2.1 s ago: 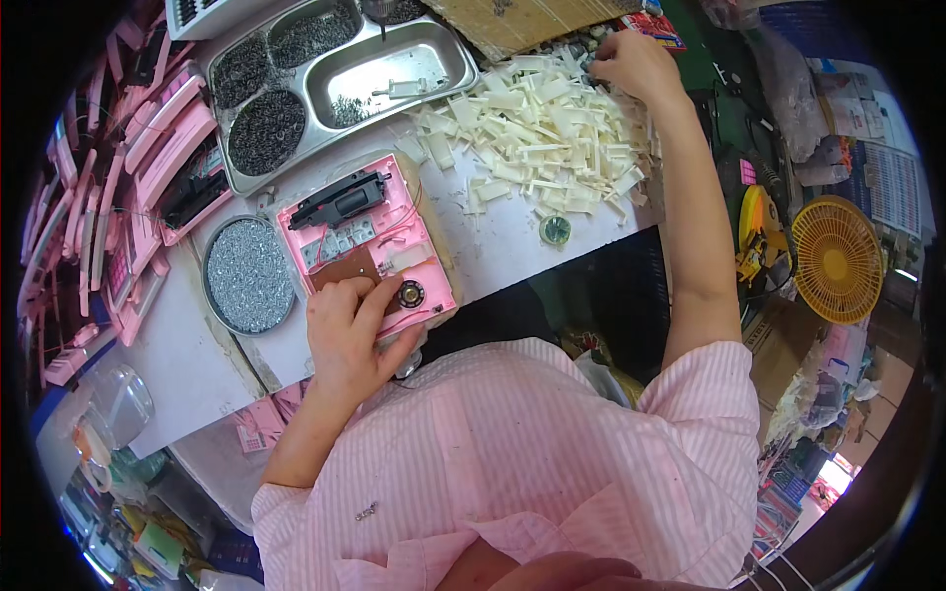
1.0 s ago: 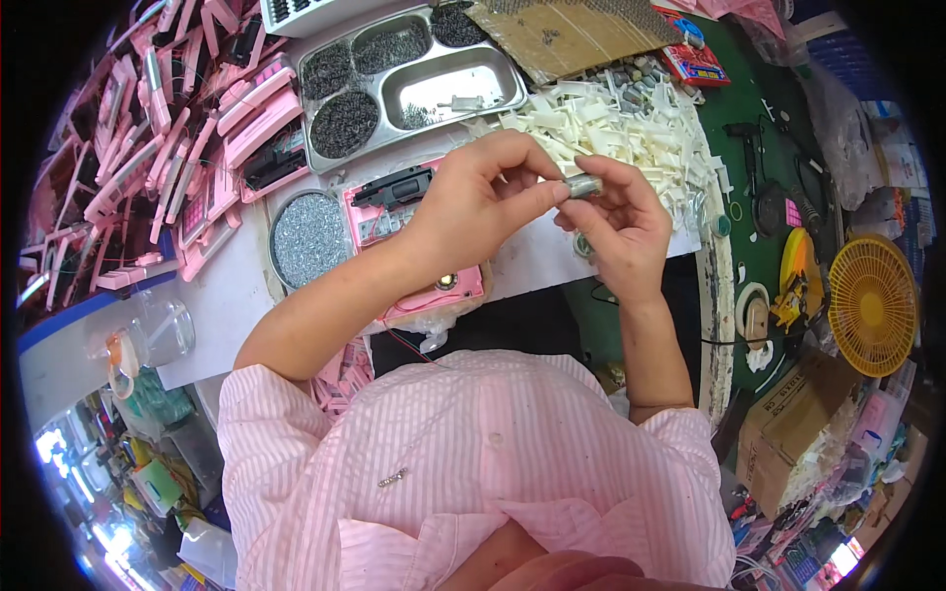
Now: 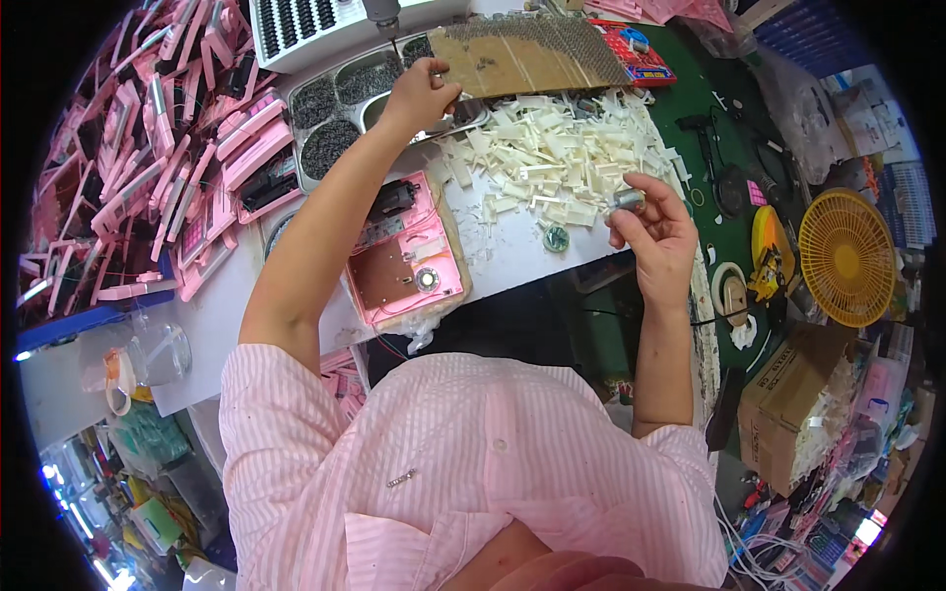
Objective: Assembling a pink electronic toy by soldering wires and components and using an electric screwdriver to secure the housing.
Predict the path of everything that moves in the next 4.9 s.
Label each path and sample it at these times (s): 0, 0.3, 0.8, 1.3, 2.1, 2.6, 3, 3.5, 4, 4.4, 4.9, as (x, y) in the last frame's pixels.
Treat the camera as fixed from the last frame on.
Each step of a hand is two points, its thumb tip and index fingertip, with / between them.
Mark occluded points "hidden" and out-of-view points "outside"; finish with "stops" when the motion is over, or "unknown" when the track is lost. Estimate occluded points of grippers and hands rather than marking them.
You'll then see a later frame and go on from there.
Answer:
small silver motor: (628, 198) (650, 219) (632, 227) (597, 218) (534, 72) (615, 161) (618, 212) (563, 236) (541, 240) (611, 206) (583, 197)
brown cardboard sheet: (528, 56) (529, 58) (530, 58) (532, 64) (479, 60) stops
left hand: (456, 88)/(443, 72) (456, 81)/(441, 87) (440, 45)/(433, 33) (448, 37)/(446, 34) (412, 108)/(413, 97) (478, 235)/(478, 224) (490, 272)/(492, 269) (461, 302)/(472, 292) (471, 291)/(477, 278) (461, 293)/(466, 280) (461, 299)/(465, 287)
right hand: (614, 217)/(624, 178) (636, 236)/(647, 197) (618, 243)/(629, 208) (586, 235)/(594, 199) (520, 89)/(534, 59) (602, 175)/(612, 142) (605, 229)/(613, 190) (574, 246)/(556, 218) (541, 259)/(530, 219) (605, 223)/(606, 183) (578, 217)/(577, 178)

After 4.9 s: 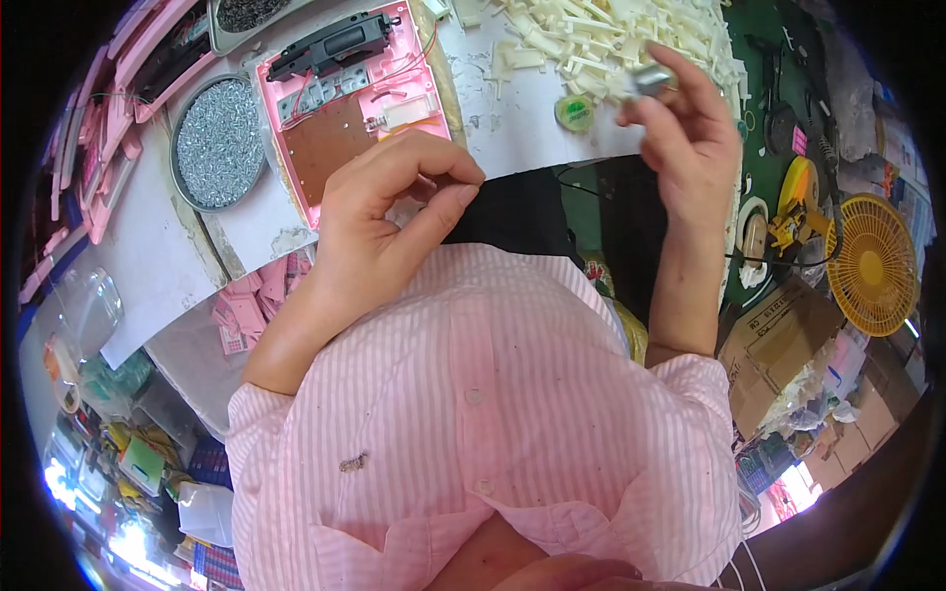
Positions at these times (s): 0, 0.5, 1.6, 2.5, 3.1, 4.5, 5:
small silver motor: (652, 78) (608, 90) (581, 174) (518, 163) (487, 171) (428, 75) (420, 64)
left hand: (459, 193)/(469, 177) (460, 185)/(468, 172) (501, 222)/(516, 204) (473, 193)/(465, 164) (435, 190)/(433, 173) (319, 99)/(309, 90) (327, 79)/(317, 67)
right hand: (640, 102)/(647, 52) (597, 109)/(603, 65) (567, 182)/(583, 147) (522, 191)/(489, 124) (480, 205)/(473, 154) (449, 85)/(433, 50) (424, 73)/(412, 42)

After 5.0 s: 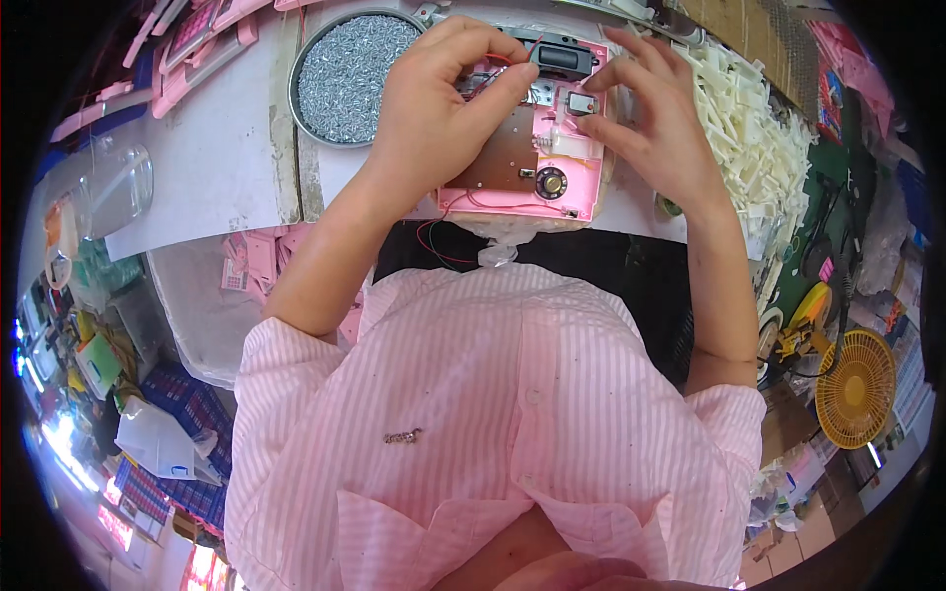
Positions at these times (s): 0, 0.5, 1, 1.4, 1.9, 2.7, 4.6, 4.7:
black soldering iron: (848, 276) (848, 276) (848, 276) (848, 276) (848, 276) (792, 318) (670, 217) (671, 217)
left hand: (526, 80)/(519, 63) (533, 113)/(538, 92) (511, 117)/(503, 101) (535, 117)/(551, 74) (528, 106)/(537, 98) (569, 113)/(567, 102) stops
right hand: (590, 116)/(593, 85) (562, 114)/(569, 93) (541, 115)/(545, 84) (576, 137)/(585, 118) (742, 211)/(758, 200) (798, 314)/(806, 316) (637, 211)/(672, 204) (638, 210)/(673, 203)

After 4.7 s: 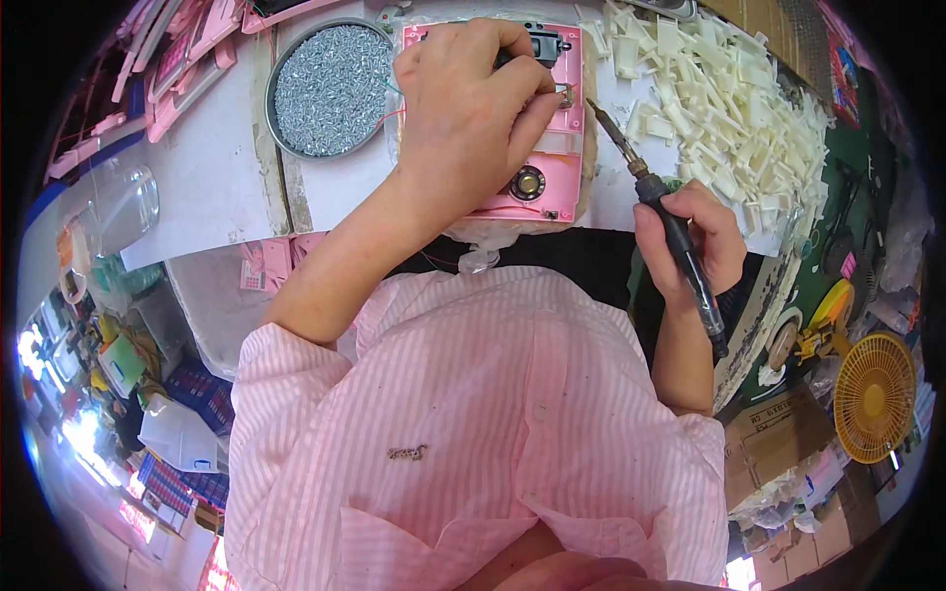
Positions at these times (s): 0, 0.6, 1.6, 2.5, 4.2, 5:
black soldering iron: (662, 214) (665, 204) (665, 212) (626, 87) (630, 169) (617, 161)
left hand: (547, 105)/(534, 93) (555, 105)/(542, 91) (551, 107)/(538, 82) (513, 83)/(512, 66) (493, 74)/(470, 76) (493, 73)/(470, 74)
right hand: (631, 206)/(669, 197) (624, 188)/(658, 180) (627, 192)/(663, 181) (574, 102)/(618, 37) (611, 162)/(634, 124) (603, 161)/(612, 126)

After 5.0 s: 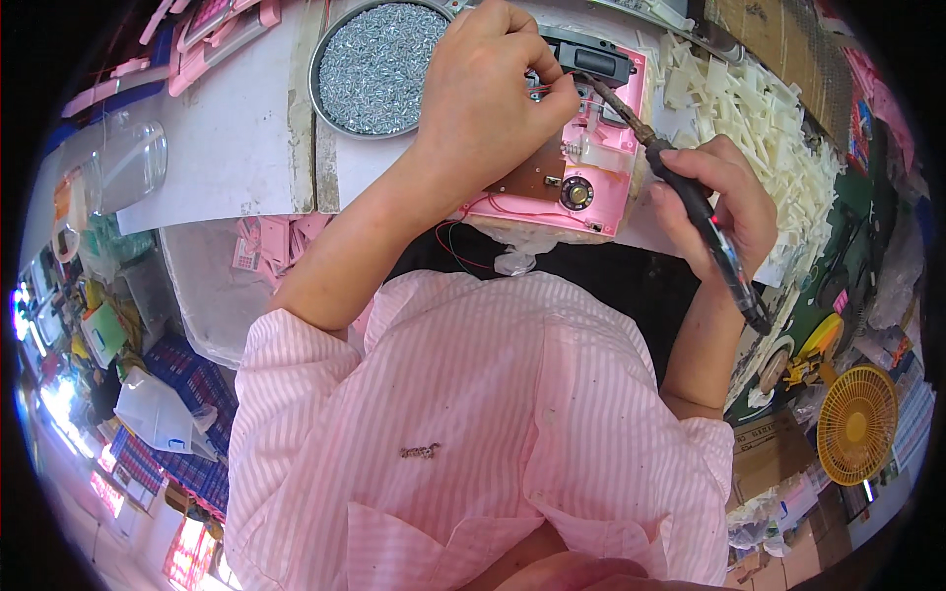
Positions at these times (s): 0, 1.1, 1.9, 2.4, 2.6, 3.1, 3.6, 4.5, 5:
black soldering iron: (686, 191) (705, 186) (739, 211) (767, 239) (765, 241) (705, 197) (712, 278) (718, 284) (718, 285)
right hand: (652, 184)/(670, 154) (674, 179)/(691, 143) (720, 211)/(743, 181) (750, 236)/(779, 212) (746, 242)/(778, 218) (672, 201)/(704, 159) (685, 262)/(699, 243) (691, 270)/(706, 253) (690, 275)/(706, 253)

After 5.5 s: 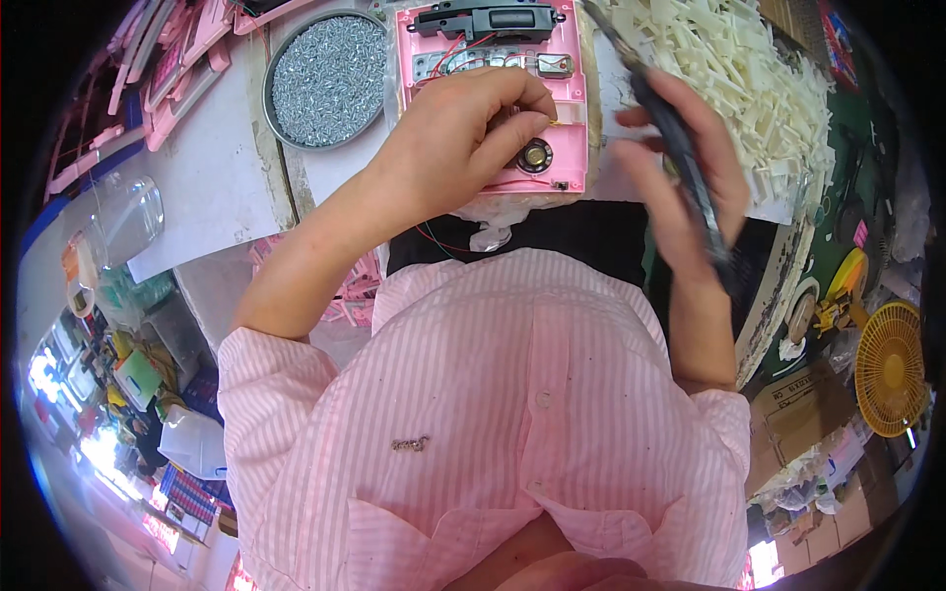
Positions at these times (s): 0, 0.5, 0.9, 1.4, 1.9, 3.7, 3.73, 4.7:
black soldering iron: (668, 130) (596, 110) (644, 135) (720, 229) (683, 216) (719, 236) (737, 243) (876, 295)
left hand: (536, 120)/(537, 114) (536, 128)/(535, 116) (541, 129)/(537, 121) (538, 138)/(548, 128) (541, 140)/(538, 128) (538, 163)/(531, 151) (538, 162)/(532, 150) (496, 155)/(522, 138)
right hand: (617, 149)/(650, 76) (568, 125)/(566, 56) (604, 136)/(622, 75) (696, 226)/(702, 187) (646, 206)/(649, 179) (683, 212)/(696, 191) (715, 224)/(727, 204) (881, 275)/(877, 278)

